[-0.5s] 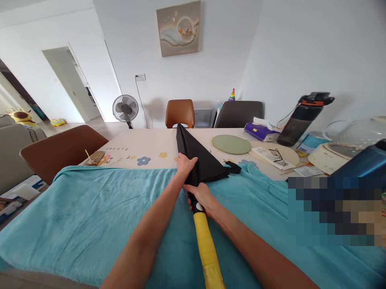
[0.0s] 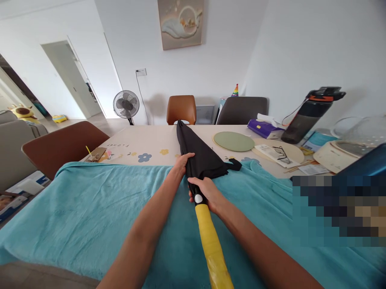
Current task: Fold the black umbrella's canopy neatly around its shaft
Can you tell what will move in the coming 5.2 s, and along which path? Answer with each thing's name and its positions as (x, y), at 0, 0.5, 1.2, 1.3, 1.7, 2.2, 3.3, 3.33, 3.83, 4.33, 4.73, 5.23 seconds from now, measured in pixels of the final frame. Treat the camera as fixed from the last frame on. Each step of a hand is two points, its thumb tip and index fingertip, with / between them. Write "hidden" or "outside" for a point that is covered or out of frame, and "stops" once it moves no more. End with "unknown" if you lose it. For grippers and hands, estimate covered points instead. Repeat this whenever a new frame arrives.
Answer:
black umbrella with yellow handle: (194, 166) (192, 166) (192, 159) (192, 159) (193, 166) (191, 164) (195, 160) (195, 160) (200, 154) (196, 163) (194, 159) (197, 162)
left hand: (195, 154)/(192, 154) (193, 152)/(189, 154) (215, 164)/(222, 164) (213, 164)/(220, 164) (207, 146)/(212, 146) (156, 150)/(154, 149) (186, 159)/(190, 151) (187, 158)/(191, 151) unknown
right hand: (188, 178)/(193, 183) (184, 181)/(188, 184) (184, 181)/(187, 182) (184, 181)/(186, 182) (184, 178)/(186, 183) (185, 176)/(188, 184) (191, 171)/(190, 175) (192, 170)/(190, 175) (193, 166)/(193, 170) (188, 173)/(190, 177) stops

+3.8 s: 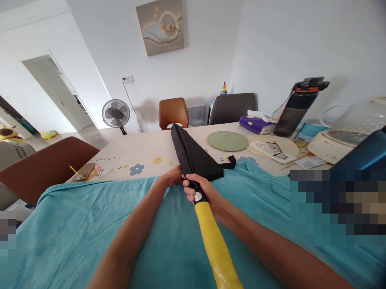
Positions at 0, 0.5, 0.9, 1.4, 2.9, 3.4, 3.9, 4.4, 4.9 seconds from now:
black umbrella with yellow handle: (191, 163) (189, 171) (187, 167) (189, 171) (189, 169) (191, 159) (191, 160) (186, 166) (189, 168)
right hand: (186, 177)/(186, 182) (181, 184)/(184, 189) (182, 185)/(184, 187) (181, 183)/(183, 188) (183, 182)/(186, 189) (189, 166)/(190, 173) (187, 175)/(188, 178) (182, 187)/(183, 189) (184, 184)/(188, 187)

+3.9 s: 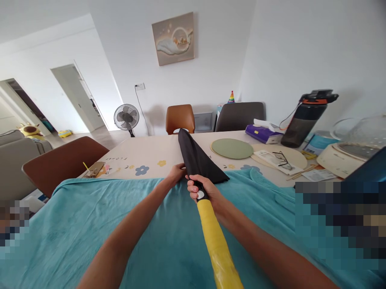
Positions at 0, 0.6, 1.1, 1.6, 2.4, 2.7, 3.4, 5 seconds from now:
black umbrella with yellow handle: (194, 165) (189, 169) (191, 172) (191, 172) (191, 173) (189, 171) (187, 172) (190, 171)
left hand: (187, 172)/(190, 168) (214, 171)/(220, 170) (221, 172)/(225, 174) (222, 166)/(224, 166) (164, 153)/(167, 150) (156, 166)/(158, 163) (151, 168)/(151, 164) (182, 162)/(187, 154)
right hand: (189, 177)/(189, 180) (183, 189)/(184, 191) (185, 187)/(190, 189) (186, 184)/(188, 189) (182, 187)/(185, 190) (186, 182)/(187, 188) (184, 184)/(187, 190) (184, 184)/(190, 187)

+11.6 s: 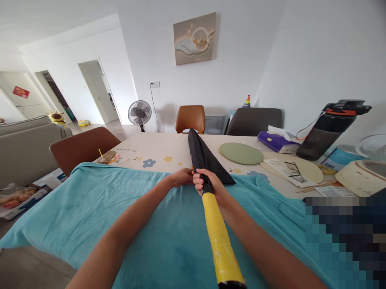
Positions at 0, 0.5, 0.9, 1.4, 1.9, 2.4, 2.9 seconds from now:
black umbrella with yellow handle: (200, 163) (194, 171) stops
left hand: (197, 179)/(197, 178) (184, 172)/(188, 167) (181, 168)/(185, 164) (227, 179)/(235, 181) (232, 171)/(236, 171) (190, 141)/(195, 139) (158, 159)/(162, 158)
right hand: (196, 171)/(197, 170) (185, 183)/(187, 189) (185, 183)/(186, 187) unknown

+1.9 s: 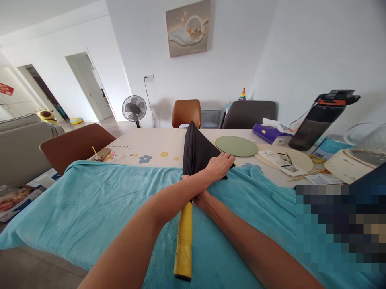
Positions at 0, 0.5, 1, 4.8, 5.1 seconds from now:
left hand: (228, 163)/(232, 163) (186, 135)/(190, 133) (154, 155)/(158, 154) (211, 178)/(217, 173) (212, 168)/(212, 169)

